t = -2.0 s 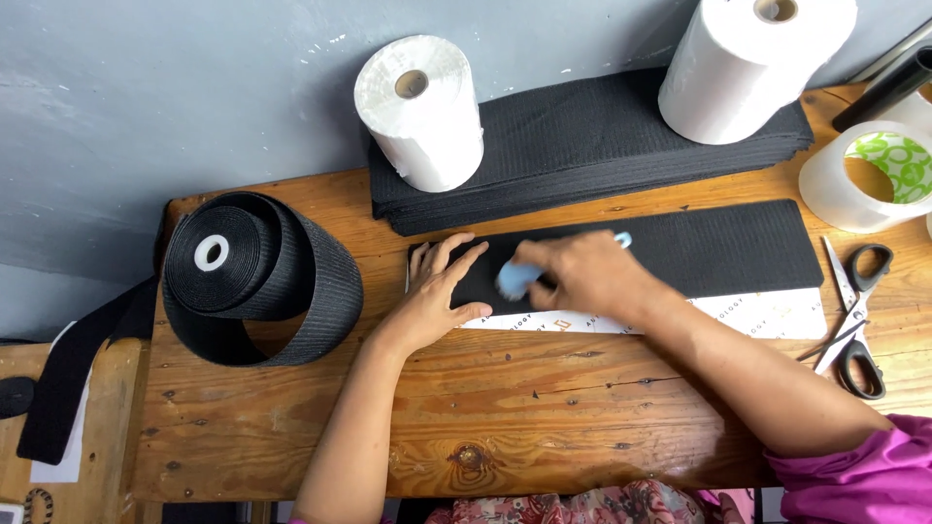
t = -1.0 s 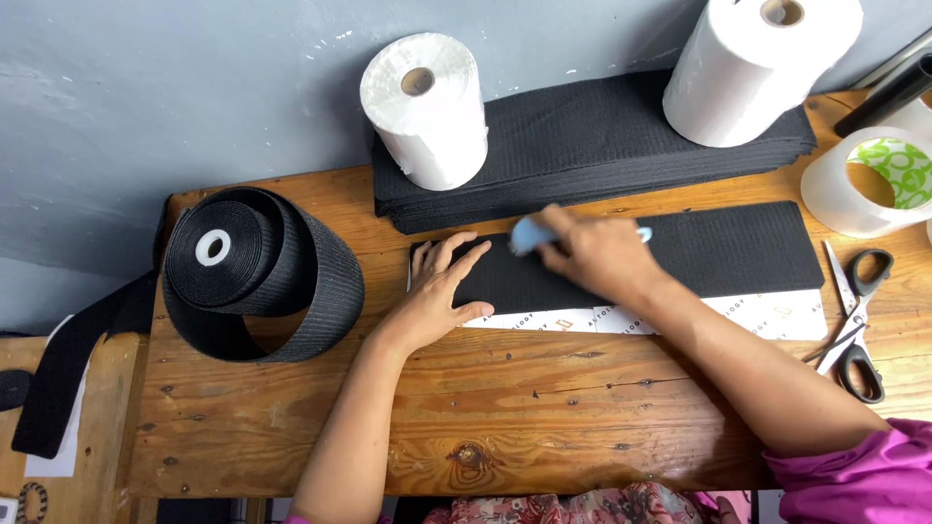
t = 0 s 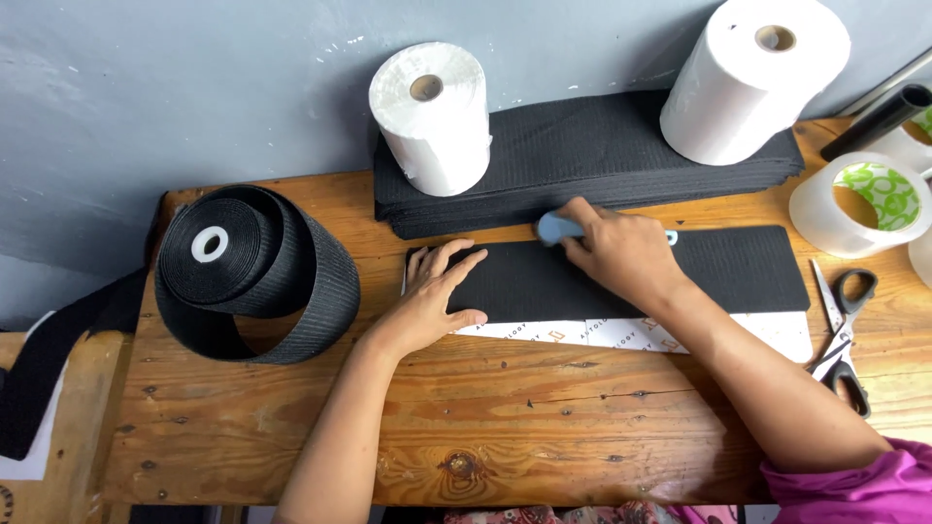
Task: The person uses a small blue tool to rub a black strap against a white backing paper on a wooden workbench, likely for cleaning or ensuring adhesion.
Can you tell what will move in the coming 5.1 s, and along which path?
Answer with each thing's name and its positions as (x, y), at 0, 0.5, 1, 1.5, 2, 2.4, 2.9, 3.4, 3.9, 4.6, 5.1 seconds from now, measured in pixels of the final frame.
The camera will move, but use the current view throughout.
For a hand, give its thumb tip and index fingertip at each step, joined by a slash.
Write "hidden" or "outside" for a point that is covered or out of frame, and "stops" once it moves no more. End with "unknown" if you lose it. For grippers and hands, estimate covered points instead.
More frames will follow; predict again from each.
small light blue brush: (571, 229) (543, 252) (565, 232) (562, 233) (553, 239) (544, 246) (551, 232) (555, 233) (538, 252) (535, 251) (529, 244)
right hand: (569, 243)/(572, 216) (549, 271)/(545, 241) (567, 246)/(563, 224) (565, 251)/(562, 227) (558, 254)/(555, 231) (553, 259)/(549, 239) (559, 247)/(553, 228) (556, 247)/(556, 225) (552, 252)/(553, 246) (545, 248)/(550, 245) (543, 249)/(542, 231)

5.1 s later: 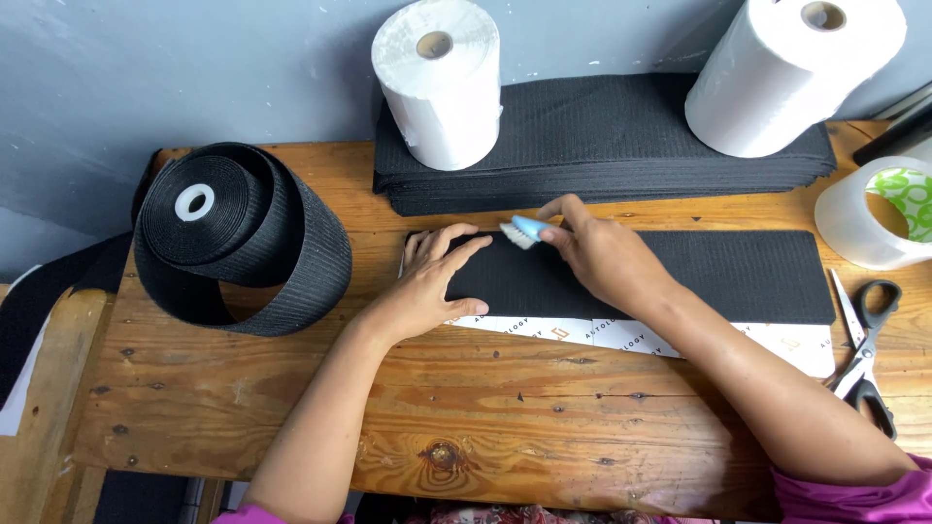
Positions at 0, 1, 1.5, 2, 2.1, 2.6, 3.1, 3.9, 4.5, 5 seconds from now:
small light blue brush: (532, 230) (514, 251) (511, 350) (484, 452) (487, 464) (493, 487) (496, 440) (502, 453) (528, 251) (526, 236)
left hand: (492, 311)/(489, 241) (494, 304)/(486, 243) (500, 324)/(493, 319) (476, 264)/(481, 258) (476, 262)/(478, 256) (477, 265)/(482, 256) (480, 273)/(486, 259) (488, 287)/(496, 258) (489, 300)/(488, 236) (489, 300)/(488, 237)
right hand: (546, 236)/(546, 218) (534, 239)/(530, 259) (521, 342)/(518, 336) (483, 515)/(489, 431) (486, 522)/(504, 440) (501, 523)/(491, 463) (526, 430)/(504, 420) (535, 442)/(500, 442) (524, 260)/(535, 238) (531, 248)/(536, 229)

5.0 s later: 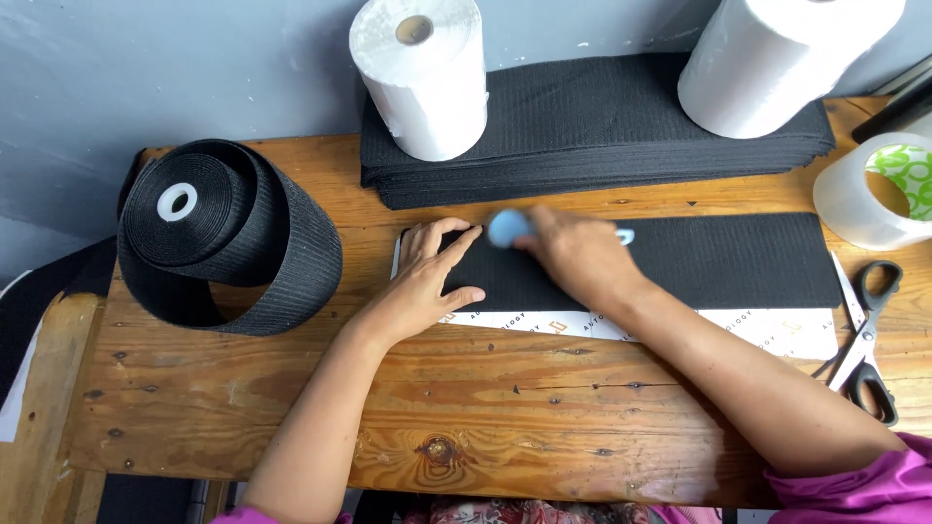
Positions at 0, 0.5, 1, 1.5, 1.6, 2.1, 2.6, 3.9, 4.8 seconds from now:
small light blue brush: (520, 227) (539, 217) (550, 209) (533, 219) (539, 219) (518, 249) (522, 221) (518, 229) (538, 219)
right hand: (525, 239)/(529, 219) (545, 232)/(554, 214) (551, 222)/(560, 198) (536, 228)/(543, 211) (540, 230)/(547, 214) (518, 255)/(520, 235) (535, 232)/(529, 215) (517, 238)/(527, 228) (526, 227)/(533, 207)

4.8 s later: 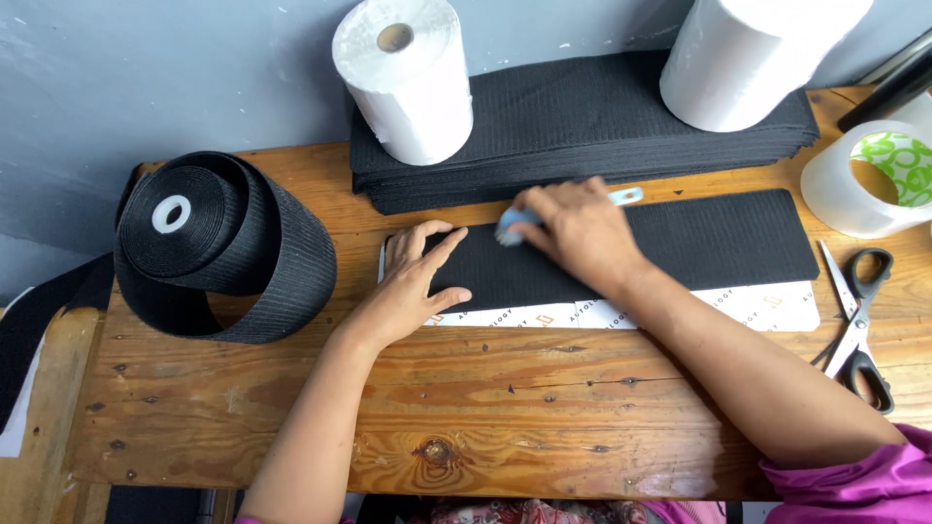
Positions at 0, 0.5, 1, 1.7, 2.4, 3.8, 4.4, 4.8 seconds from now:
small light blue brush: (527, 220) (556, 202) (558, 202) (537, 228) (518, 248) (532, 217) (540, 268) (544, 252)
left hand: (467, 294)/(466, 230) (468, 297)/(467, 234) (465, 298)/(464, 234) (461, 304)/(464, 240) (458, 304)/(465, 240) (477, 313)/(466, 240) (456, 323)/(443, 254) (476, 322)/(463, 240)
right hand: (516, 228)/(522, 208) (543, 208)/(550, 190) (542, 208)/(550, 190) (526, 236)/(530, 217) (505, 260)/(510, 241) (524, 226)/(526, 207) (540, 279)/(531, 255) (538, 271)/(530, 240)

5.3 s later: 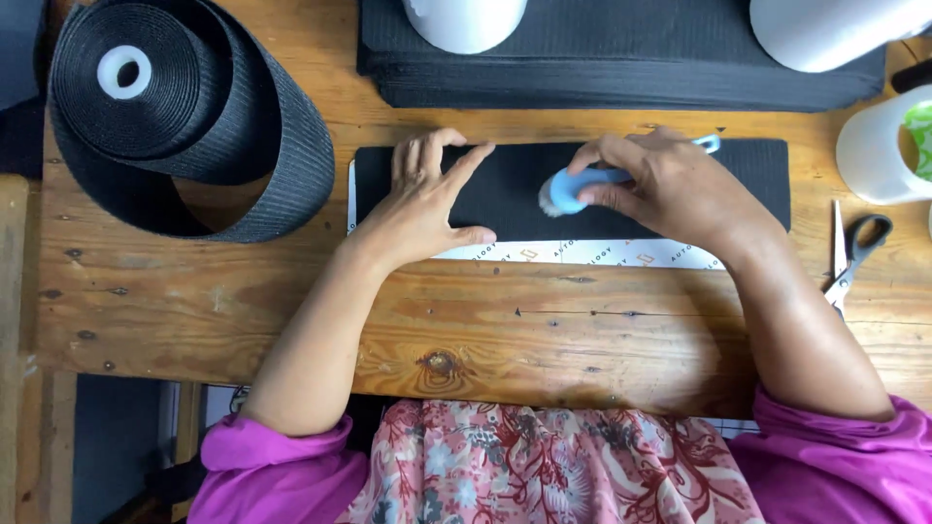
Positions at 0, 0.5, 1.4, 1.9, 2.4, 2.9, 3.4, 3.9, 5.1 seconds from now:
small light blue brush: (587, 182) (621, 208) (657, 209) (654, 205) (655, 223) (652, 221) (686, 155) (701, 149) (751, 221)
left hand: (493, 244)/(489, 149) (484, 247)/(491, 151) (482, 248)/(492, 152) (480, 249)/(490, 154) (477, 249)/(490, 151) (476, 246)/(489, 147) (529, 242)/(547, 174) (526, 245)/(546, 176) (522, 250)/(542, 182)
right hand: (574, 201)/(570, 164) (605, 217)/(604, 190) (651, 220)/(644, 203) (643, 217)/(635, 192) (653, 234)/(646, 200) (648, 227)/(647, 204) (674, 163)/(692, 139) (693, 163)/(710, 132) (745, 234)/(749, 206)

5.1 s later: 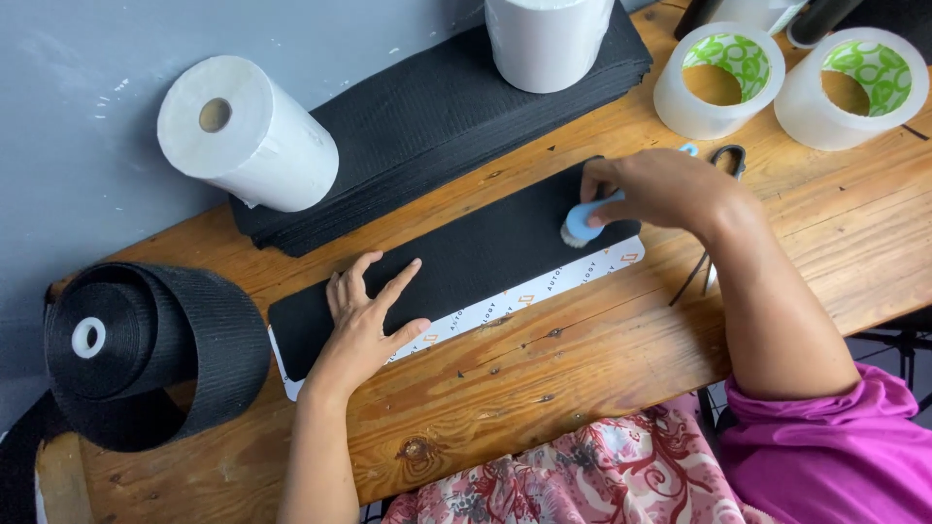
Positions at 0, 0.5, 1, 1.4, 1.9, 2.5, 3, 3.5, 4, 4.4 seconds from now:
small light blue brush: (597, 213) (620, 189) (621, 132) (633, 137) (608, 179) (569, 203) (504, 226) (499, 209) (498, 211) (480, 236)
right hand: (596, 226)/(591, 201) (621, 200)/(620, 173) (608, 142)/(620, 121) (629, 150)/(639, 125) (613, 193)/(607, 171) (568, 213)/(568, 193) (507, 236)/(507, 214) (499, 221)/(503, 193) (499, 222)/(505, 196) (481, 246)/(484, 223)

